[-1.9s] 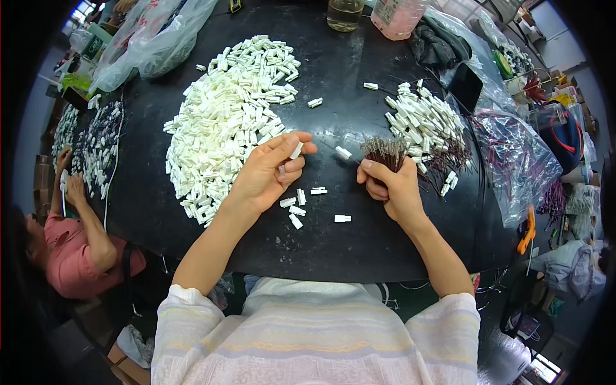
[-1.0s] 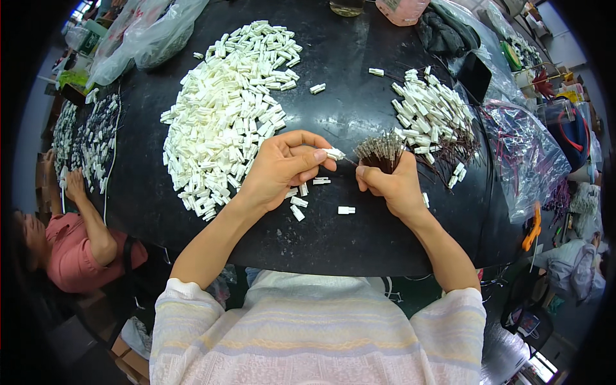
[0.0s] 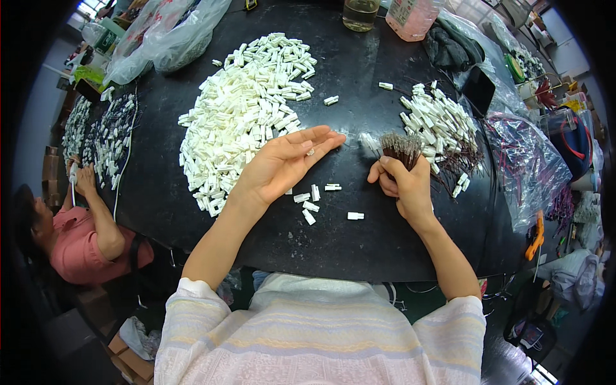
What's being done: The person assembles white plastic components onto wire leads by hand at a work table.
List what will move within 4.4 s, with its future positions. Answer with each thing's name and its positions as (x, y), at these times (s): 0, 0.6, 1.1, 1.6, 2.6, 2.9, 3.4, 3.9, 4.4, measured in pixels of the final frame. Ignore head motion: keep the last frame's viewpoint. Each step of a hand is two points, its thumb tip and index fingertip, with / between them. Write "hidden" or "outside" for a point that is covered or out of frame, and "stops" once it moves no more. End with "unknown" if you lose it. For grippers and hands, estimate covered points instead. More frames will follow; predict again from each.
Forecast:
bundle of brown wire leads: (401, 150) (388, 159) (381, 165) (382, 162) (507, 143) (435, 145) (401, 152) (389, 152) (394, 152)
white plastic connector: (369, 142) (349, 164) (345, 174) (343, 158) hidden hidden hidden hidden hidden
white plastic connector: (310, 151) (335, 155) (341, 164) (347, 172) hidden hidden hidden hidden hidden
left hand: (310, 143)/(326, 134) (330, 147)/(342, 155) (334, 155)/(339, 161) (341, 170)/(345, 165) (337, 103)/(345, 93) (333, 113)/(344, 109) (346, 213)/(363, 195) (313, 174)/(311, 172) (322, 153)/(310, 155)
right hand: (384, 159)/(383, 167) (371, 169)/(369, 170) (363, 179)/(361, 173) (363, 178)/(364, 170) (500, 129)/(503, 122) (416, 144)/(406, 149) (384, 156)/(377, 159) (374, 158)/(373, 165) (378, 158)/(374, 164)

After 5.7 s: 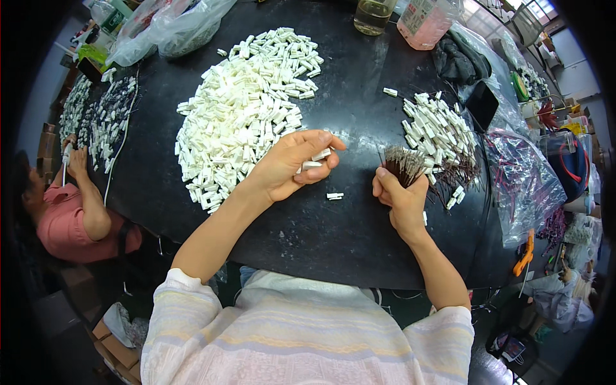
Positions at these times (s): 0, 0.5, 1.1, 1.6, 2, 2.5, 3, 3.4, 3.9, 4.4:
bundle of brown wire leads: (404, 165) (408, 167) (400, 171) (388, 180) (384, 184) (395, 168) (395, 167) (394, 170) (389, 170) (385, 175)
handful of white connectors: (313, 162) (313, 163) (307, 165) (312, 176) (322, 186) (313, 168) (307, 188) (312, 162) (312, 165) (319, 175)
left hand: (326, 139)/(346, 149) (326, 138)/(339, 143) (321, 140)/(332, 141) (332, 142)/(325, 157) (341, 152)/(332, 164) (322, 132)/(343, 146) (335, 162)/(343, 159) (339, 166)/(344, 157) (339, 173)/(345, 163) (346, 185)/(350, 177)
right hand: (380, 170)/(378, 171) (380, 173)/(379, 172) (371, 175)/(371, 172) (361, 185)/(366, 186) (360, 186)/(365, 190) (371, 171)/(373, 174) (370, 176)/(372, 176) (369, 179)/(372, 177) (366, 180)/(370, 177) (363, 185)/(365, 180)

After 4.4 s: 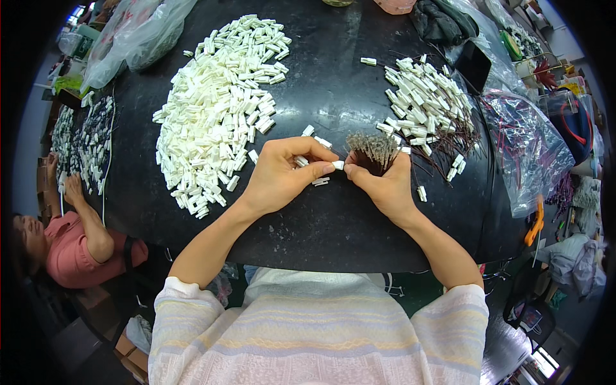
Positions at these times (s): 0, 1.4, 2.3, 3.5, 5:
bundle of brown wire leads: (372, 152) (382, 141) (376, 145) (383, 134) (367, 147)
left hand: (331, 168)/(334, 159) (316, 157)/(328, 132) (321, 161)/(324, 150) (285, 128)/(311, 121) (313, 137)/(315, 146)
right hand: (349, 166)/(351, 160) (361, 153)/(360, 155) (352, 162)/(353, 155) (365, 144)/(365, 144) (351, 158)/(350, 146)

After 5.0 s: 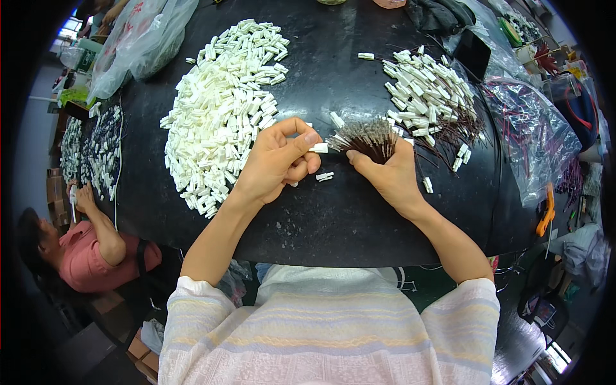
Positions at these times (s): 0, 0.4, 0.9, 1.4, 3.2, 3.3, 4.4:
bundle of brown wire leads: (369, 141) (367, 143) (369, 140) (367, 141) (341, 110) (345, 108) (378, 130)
left hand: (314, 133)/(317, 142) (316, 135)/(318, 144) (322, 140)/(323, 146) (329, 139)/(330, 149) (297, 128)/(310, 106) (301, 124)/(316, 105) (318, 142)/(330, 138)
right hand: (354, 152)/(352, 140) (352, 153)/(351, 142) (352, 156)/(351, 145) (352, 152)/(349, 145) (322, 118)/(310, 123) (327, 117)/(315, 122) (355, 150)/(358, 145)

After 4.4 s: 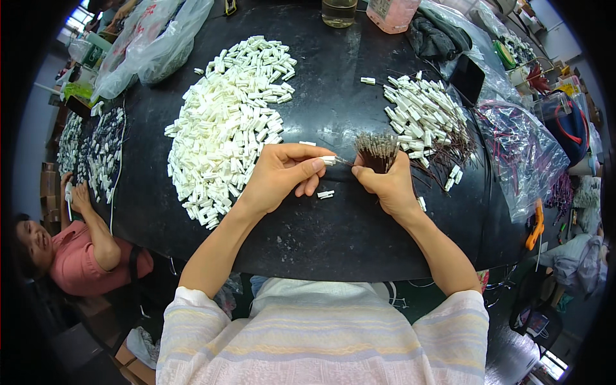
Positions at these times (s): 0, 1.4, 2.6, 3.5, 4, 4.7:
bundle of brown wire leads: (377, 152) (370, 156) (370, 154) (370, 160) (377, 159) (455, 91)
white plastic connector: (325, 194) (323, 152) (333, 167) (330, 184) hidden hidden
left hand: (321, 162)/(333, 158) (315, 147)/(321, 143) (308, 150)/(313, 141) (326, 172)/(336, 162) (329, 163)/(338, 154) (326, 145)/(334, 126)
right hand: (356, 170)/(358, 165) (350, 171)/(351, 170) (354, 169)/(353, 169) (352, 172)/(352, 173) (353, 169)/(351, 163) (436, 102)/(437, 108)

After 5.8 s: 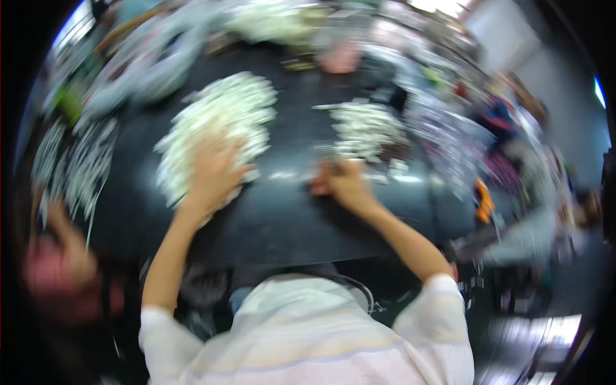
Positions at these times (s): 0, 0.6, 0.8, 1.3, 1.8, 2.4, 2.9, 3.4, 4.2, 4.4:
bundle of brown wire leads: (332, 162) (300, 147) (294, 144) (291, 145) (295, 147) (292, 147) (297, 147) (511, 146) hidden hidden
handful of white connectors: hidden hidden hidden hidden (164, 137) (157, 133) (155, 133) (162, 130) (204, 121) (214, 117)
left hand: (247, 169)/(243, 140) (214, 150)/(212, 143) (207, 143)/(205, 142) (190, 126)/(188, 125) (162, 112)/(168, 114) (162, 114)/(174, 108) (160, 114)/(172, 106) (166, 112)/(179, 103) (202, 120)/(204, 112) (200, 113)/(214, 105)
right hand: (320, 170)/(318, 173) (293, 151)/(294, 159) (288, 150)/(290, 158) (287, 151)/(290, 159) (285, 151)/(289, 159) (285, 153)/(289, 161) (289, 153)/(292, 159) (497, 137)/(497, 137) (558, 163)/(564, 160) unknown

